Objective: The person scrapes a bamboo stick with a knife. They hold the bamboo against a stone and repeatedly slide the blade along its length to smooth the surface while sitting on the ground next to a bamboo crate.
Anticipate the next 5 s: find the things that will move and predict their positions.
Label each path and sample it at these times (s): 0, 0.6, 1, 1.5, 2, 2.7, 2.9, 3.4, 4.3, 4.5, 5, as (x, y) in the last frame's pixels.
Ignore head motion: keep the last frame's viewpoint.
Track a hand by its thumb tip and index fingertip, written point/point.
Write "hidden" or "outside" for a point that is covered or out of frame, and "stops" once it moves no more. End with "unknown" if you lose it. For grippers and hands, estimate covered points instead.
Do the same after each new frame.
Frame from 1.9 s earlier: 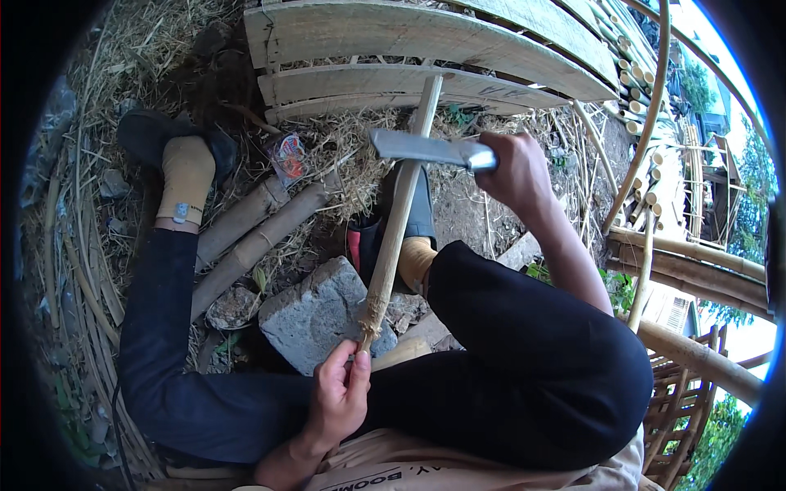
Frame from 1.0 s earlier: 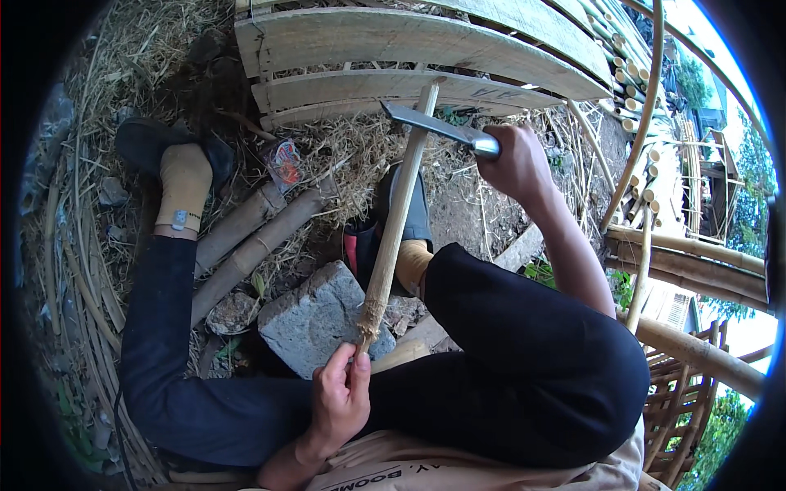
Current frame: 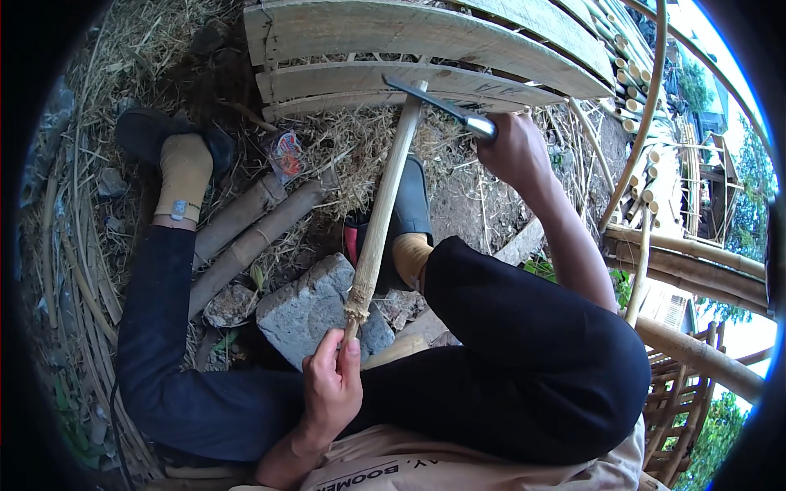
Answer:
pale bamboo stick: (372, 250) (369, 251) (367, 250) (373, 255) (383, 252) (379, 252) (375, 250) (336, 236) (323, 235) (316, 235) (314, 228)
broad-bladed steel knife: (454, 112) (428, 139) (433, 137) (457, 116) (487, 117) (429, 159) (426, 156) (386, 152) (374, 154) stops
left hand: (358, 342)/(354, 355) (356, 339)/(352, 347) (351, 342)/(347, 339) (355, 345)/(351, 343) (364, 344)/(359, 351) (365, 342)/(359, 333) (356, 337)/(365, 339) (331, 321)/(336, 344) (317, 318)/(310, 319) (307, 323)/(299, 324) (306, 315)/(300, 317)
right hand: (483, 145)/(484, 141) (478, 161)/(480, 158) (479, 158)/(480, 155) (491, 144)/(493, 140) (503, 147)/(510, 141) (471, 182)/(477, 173) (471, 178)/(479, 169) (439, 171)/(451, 162) (416, 171)/(423, 164) (414, 175)/(427, 168) (408, 173)/(413, 168)

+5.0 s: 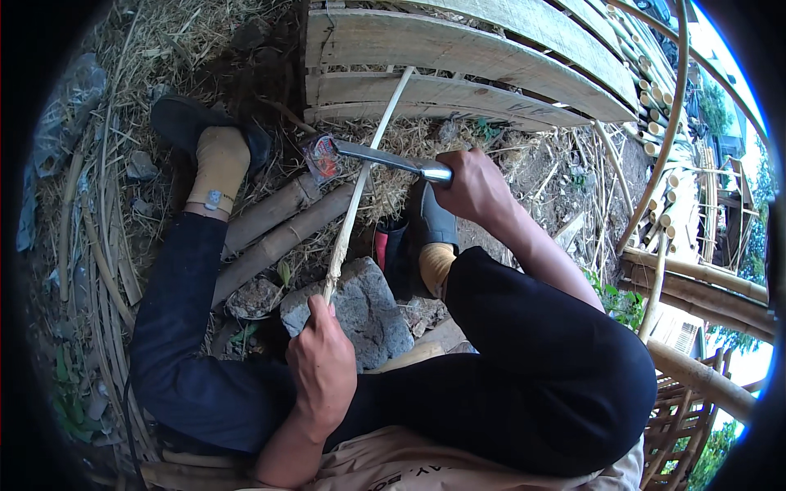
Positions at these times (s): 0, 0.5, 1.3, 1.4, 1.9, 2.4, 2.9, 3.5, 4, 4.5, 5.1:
pale bamboo stick: (346, 227) (345, 240) (346, 241) (347, 240) (344, 240) (345, 241) (344, 244) (347, 239) (339, 239) (360, 246) (344, 234)
broad-bladed steel knife: (408, 164) (410, 180) (402, 194) (404, 193) (440, 148) (396, 193) (433, 170) (400, 184) (448, 145) (387, 199) (387, 193)
left hand: (331, 310)/(324, 312) (331, 313)/(325, 312) (332, 312)/(326, 309) (332, 313)/(326, 308) (331, 314)/(323, 308) (331, 312)/(325, 307) (330, 314)/(323, 306) (333, 309)/(322, 292) (325, 313)/(316, 301) (345, 312)/(337, 302) (334, 304)/(329, 295)
right hand: (439, 181)/(444, 177) (443, 197)/(443, 191) (437, 203)/(434, 189) (439, 201)/(435, 188) (464, 174)/(465, 169) (434, 192)/(433, 182) (469, 182)/(466, 173) (433, 177)/(433, 168) (484, 166)/(482, 157) (432, 201)/(435, 191) (431, 200)/(434, 191)

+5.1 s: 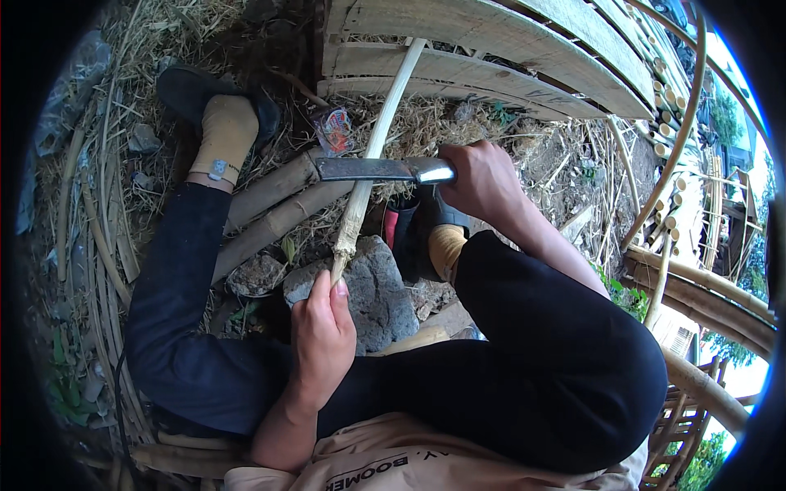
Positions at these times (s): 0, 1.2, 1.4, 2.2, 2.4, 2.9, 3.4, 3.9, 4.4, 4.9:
pale bamboo stick: (356, 209) (357, 208) (359, 204) (364, 206) (362, 198) (365, 197) (377, 203) stops
broad-bladed steel knife: (402, 169) (393, 168) (398, 160) (405, 174) (405, 154) (424, 121) (415, 151) (431, 122) (414, 170) (447, 123)
left hand: (342, 282)/(337, 273) (345, 280)/(340, 287) (346, 287)/(334, 271) (349, 273)/(346, 301) (350, 276)/(348, 299) (352, 276)/(350, 298) (358, 277)/(360, 301) stops
right hand: (446, 179)/(449, 171) (440, 182)/(449, 176) (451, 166)/(459, 163) (447, 184)/(451, 178) (451, 169)/(456, 162) (472, 138)/(471, 131) (455, 168)/(459, 162) (477, 140)/(477, 134) (463, 178)/(464, 173) (485, 145)/(483, 140)

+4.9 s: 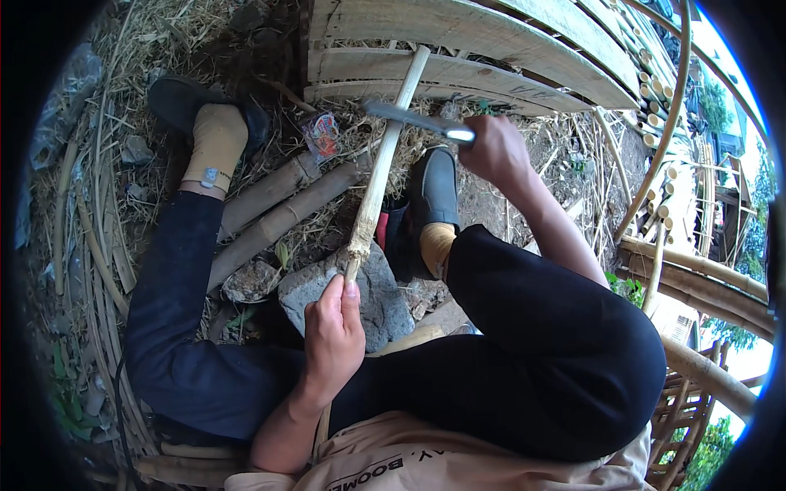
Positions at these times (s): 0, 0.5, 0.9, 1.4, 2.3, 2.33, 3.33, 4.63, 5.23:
broad-bladed steel knife: (432, 124) (418, 171) (444, 111) (421, 146) (442, 111) (440, 106) (449, 103) (431, 111) (444, 98)
right hand: (471, 144)/(469, 139) (458, 179)/(457, 171) (480, 132)/(479, 125) (462, 158)/(463, 151) (471, 139)/(471, 133) (473, 132)/(473, 127) (476, 131)/(474, 125) (466, 138)/(465, 133) (474, 122)/(473, 118)

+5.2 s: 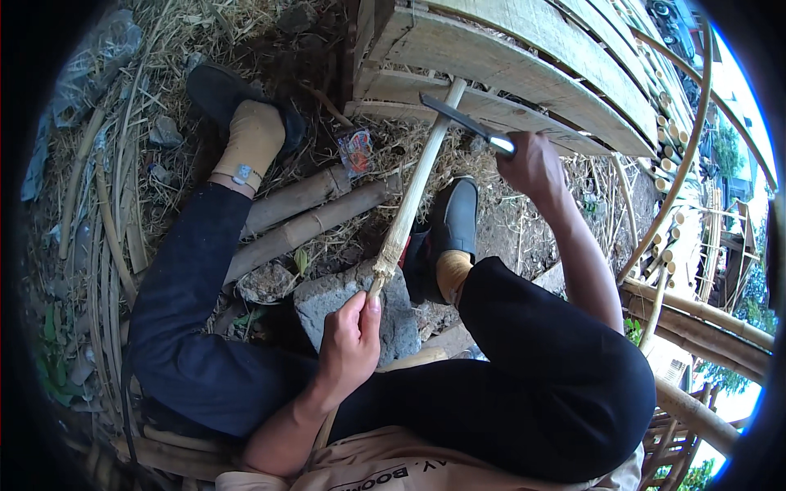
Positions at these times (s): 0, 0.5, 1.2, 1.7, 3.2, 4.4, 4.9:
broad-bladed steel knife: (478, 129) (469, 145) (472, 132) (486, 116) (468, 120) (478, 118) (474, 130)

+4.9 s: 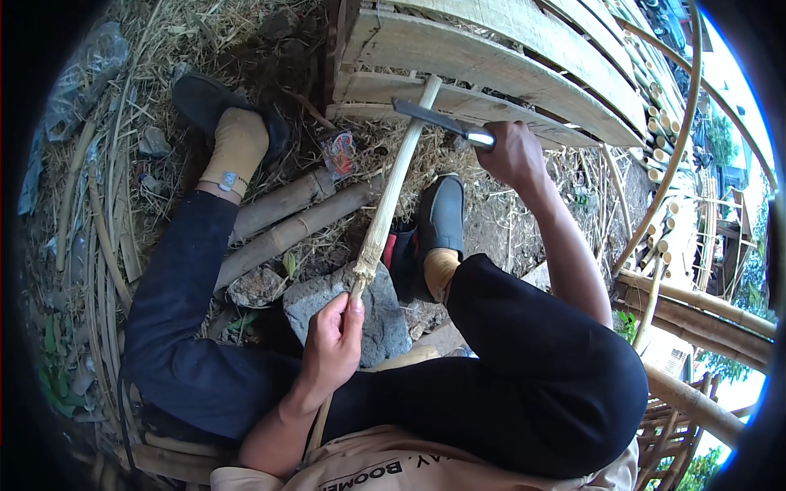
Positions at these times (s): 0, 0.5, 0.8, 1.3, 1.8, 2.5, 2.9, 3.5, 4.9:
pale bamboo stick: (379, 223) (379, 222) (373, 225) (379, 220) (381, 224) (376, 225) (378, 227) (377, 231) (383, 251)
broad-bladed steel knife: (456, 126) (455, 117) (450, 115) (463, 108) (465, 108) (448, 115) (462, 108) (459, 111) (414, 206)
left hand: (358, 300)/(356, 325) (359, 302)/(359, 324) (358, 303)/(356, 325) (359, 300)/(357, 324) (359, 302)/(360, 326) (356, 303)/(358, 330) (357, 305)/(358, 331) (353, 311)/(360, 335) (358, 324)/(362, 348)
right hand: (485, 144)/(484, 134) (486, 144)/(489, 139) (485, 143)/(488, 137) (490, 137)/(492, 132) (492, 134)/(495, 129) (491, 137)/(493, 131) (493, 136)/(496, 132) (491, 137)/(493, 133) (452, 221)/(453, 214)

